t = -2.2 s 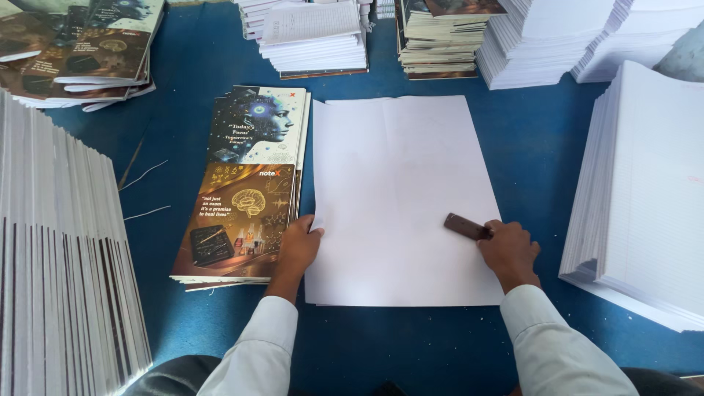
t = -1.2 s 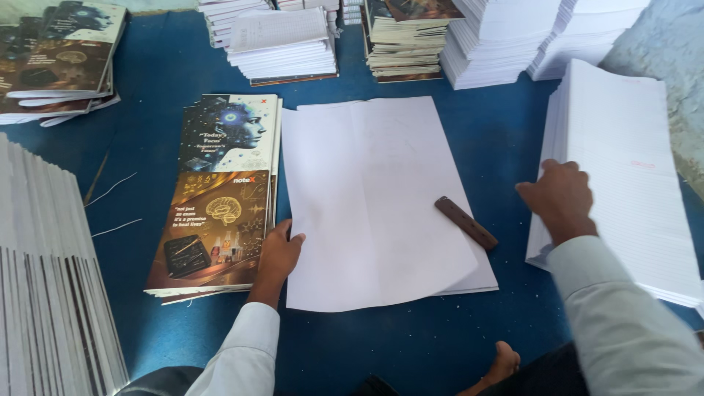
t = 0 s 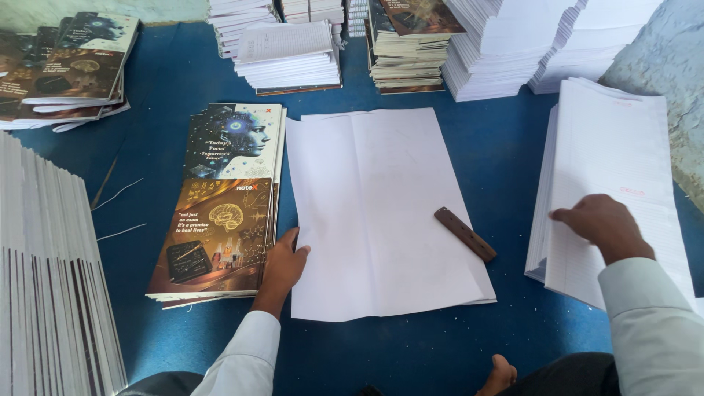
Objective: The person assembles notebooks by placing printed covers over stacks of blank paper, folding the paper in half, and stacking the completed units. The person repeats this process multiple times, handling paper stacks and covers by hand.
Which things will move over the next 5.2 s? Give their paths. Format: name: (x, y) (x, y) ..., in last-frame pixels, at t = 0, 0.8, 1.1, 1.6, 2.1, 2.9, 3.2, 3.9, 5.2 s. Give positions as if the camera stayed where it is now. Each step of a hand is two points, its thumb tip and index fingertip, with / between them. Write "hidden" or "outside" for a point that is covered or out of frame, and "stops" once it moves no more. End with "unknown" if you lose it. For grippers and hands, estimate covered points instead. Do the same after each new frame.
white index sheet: (380, 213) (378, 211) (377, 211) (376, 210) (376, 212) (345, 216) (349, 215) (345, 213) (340, 208)
folded bundle of ruled paper: (611, 192) (595, 200) (586, 196) (586, 168) (524, 137) (417, 208) (429, 205) (415, 197) (409, 199)
left hand: (306, 248)/(295, 228) (305, 244)/(298, 225) (305, 245)/(298, 227) (306, 243)/(295, 225) (307, 243)/(300, 224) (308, 240)/(296, 222) (308, 239)/(296, 221) (306, 241)/(295, 223) (333, 210)/(334, 201)
right hand: (552, 218)/(577, 224) (599, 209)/(634, 217) (604, 210)/(626, 214) (621, 176)/(622, 166) (556, 142)/(558, 127) (441, 200)/(437, 182) (453, 198)/(452, 180) (441, 191)/(443, 179) (431, 196)/(436, 189)

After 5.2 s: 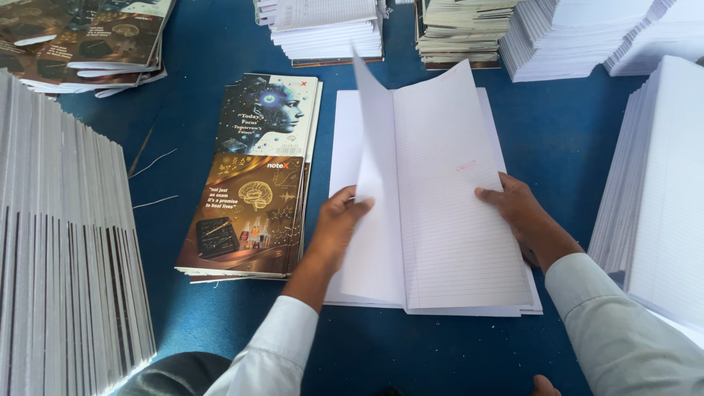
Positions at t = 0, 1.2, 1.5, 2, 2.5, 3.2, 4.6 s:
white index sheet: (380, 198) (442, 193) (437, 190) (421, 176) (400, 191) (406, 197) (406, 195)
folded bundle of ruled paper: (456, 192) (497, 250) (496, 250) (476, 218) (454, 183) (444, 140) (450, 125)
left hand: (373, 200)/(373, 190) (413, 219)/(408, 201) (382, 190)/(377, 187) (367, 166)/(378, 172) (383, 189)/(390, 177) (364, 165)/(358, 138) (358, 167)/(366, 161)
right hand: (480, 191)/(485, 183) (474, 203)/(474, 198) (471, 207)/(467, 196) (460, 199)/(450, 195) (459, 212)/(463, 197) (453, 209)/(447, 203) (448, 211)/(438, 209)

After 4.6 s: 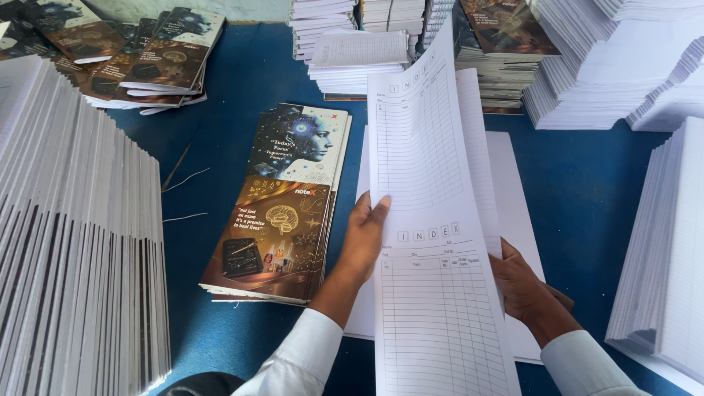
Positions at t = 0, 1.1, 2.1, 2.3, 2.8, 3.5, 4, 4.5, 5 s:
white index sheet: (431, 229) (465, 249) (447, 242) (449, 240) (458, 244) (452, 245) (443, 257) (473, 259) (458, 260)
printed noteX cover: (284, 191) (284, 191) (284, 191) (284, 191) (285, 193) (303, 196) (348, 186) (417, 209) (402, 209)
left hand: (387, 199)/(394, 192) (419, 219)/(426, 216) (407, 216)/(411, 214) (408, 215)/(412, 215) (320, 233)/(289, 215) (334, 224)/(331, 224) (380, 211)/(379, 209) (438, 238)/(425, 255) (389, 247)/(357, 242)
right hand: (471, 248)/(460, 244) (514, 224)/(489, 232) (480, 228)/(479, 211) (484, 225)/(479, 208) (489, 229)/(489, 213) (484, 231)/(486, 217) (468, 243)/(471, 231) (478, 243)/(476, 233) (477, 245)/(475, 235)

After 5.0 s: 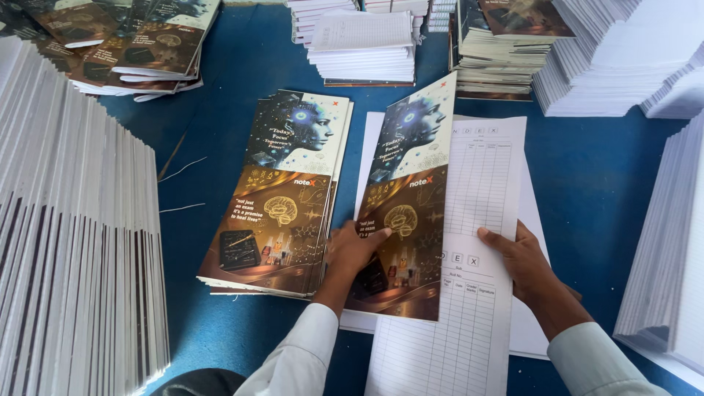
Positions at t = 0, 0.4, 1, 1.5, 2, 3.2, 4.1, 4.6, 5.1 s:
white index sheet: (462, 247) (466, 245) (464, 241) (411, 378) (395, 377) hidden hidden hidden hidden
printed noteX cover: (404, 196) (410, 189) (405, 185) (480, 194) (486, 208) (477, 249) stops
left hand: (391, 235)/(359, 230) (398, 223)/(381, 232) (378, 206)/(389, 213) (396, 211)/(403, 206) (404, 204)/(410, 188) (399, 195)/(411, 192) (394, 191)/(406, 187) stops
right hand: (481, 232)/(480, 222) (483, 229)/(480, 218) (479, 225)/(479, 212) (514, 217)/(508, 202) (524, 214)/(521, 193) (523, 219)/(511, 210) (513, 229)/(503, 220) stops

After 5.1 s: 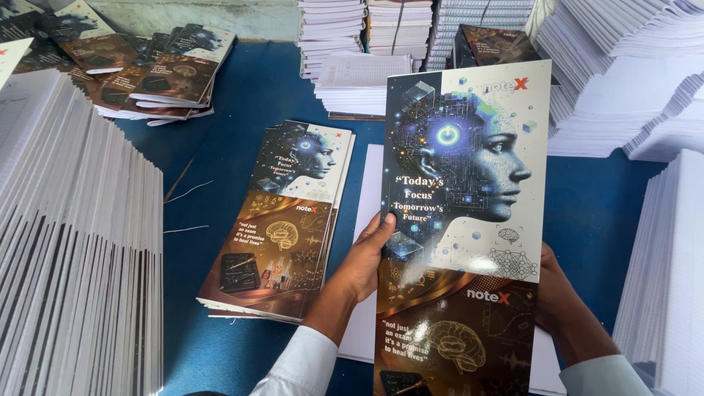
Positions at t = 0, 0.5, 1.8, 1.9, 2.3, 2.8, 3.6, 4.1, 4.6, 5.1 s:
printed noteX cover: (460, 271) (459, 268) (449, 246) (444, 244) (403, 230) (189, 161) outside outside outside outside
left hand: (391, 214)/(403, 210) (407, 223)/(410, 211) (400, 231)/(401, 206) (395, 227)/(397, 203) (338, 201)/(344, 174) (53, 113)/(87, 93) outside outside outside outside
right hand: (501, 254)/(489, 245) (512, 238)/(493, 239) (504, 223)/(493, 205) (501, 219)/(487, 203) (505, 231)/(472, 230) (484, 245)/(474, 240) (463, 264)/(470, 258) (454, 286)/(467, 273) (457, 311)/(475, 294) (451, 307)/(470, 290)

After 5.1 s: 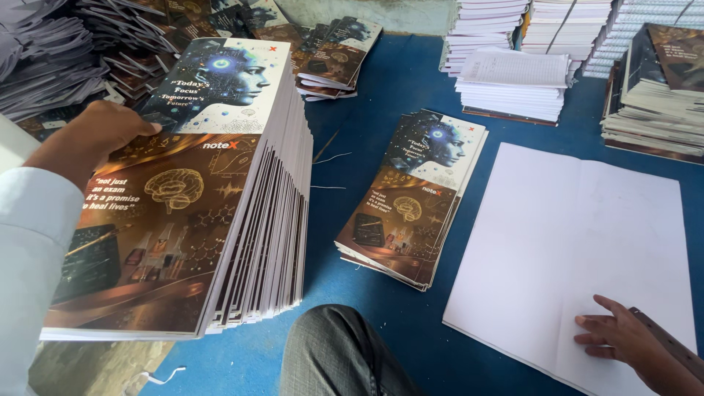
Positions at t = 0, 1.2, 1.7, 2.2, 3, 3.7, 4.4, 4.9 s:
printed noteX cover: (185, 154) (194, 154) (193, 152) (195, 142) (220, 117) stops
white index sheet: (572, 259) (572, 259) (572, 259) (572, 259) (572, 259) (572, 259) (586, 251) (582, 250)
left hand: (154, 129)/(142, 135) (154, 132)/(145, 112) (151, 128)/(142, 112) (163, 119)/(148, 100) (457, 132)/(445, 86) (465, 269)/(465, 267) (473, 274)/(473, 279) (502, 283)/(486, 276)
right hand: (580, 316)/(604, 307) (567, 319)/(594, 311) (566, 319)/(588, 307) (568, 317)/(584, 304) (594, 308)/(608, 288) (567, 329)/(583, 302) (546, 330)/(557, 304) (521, 293)/(512, 296)

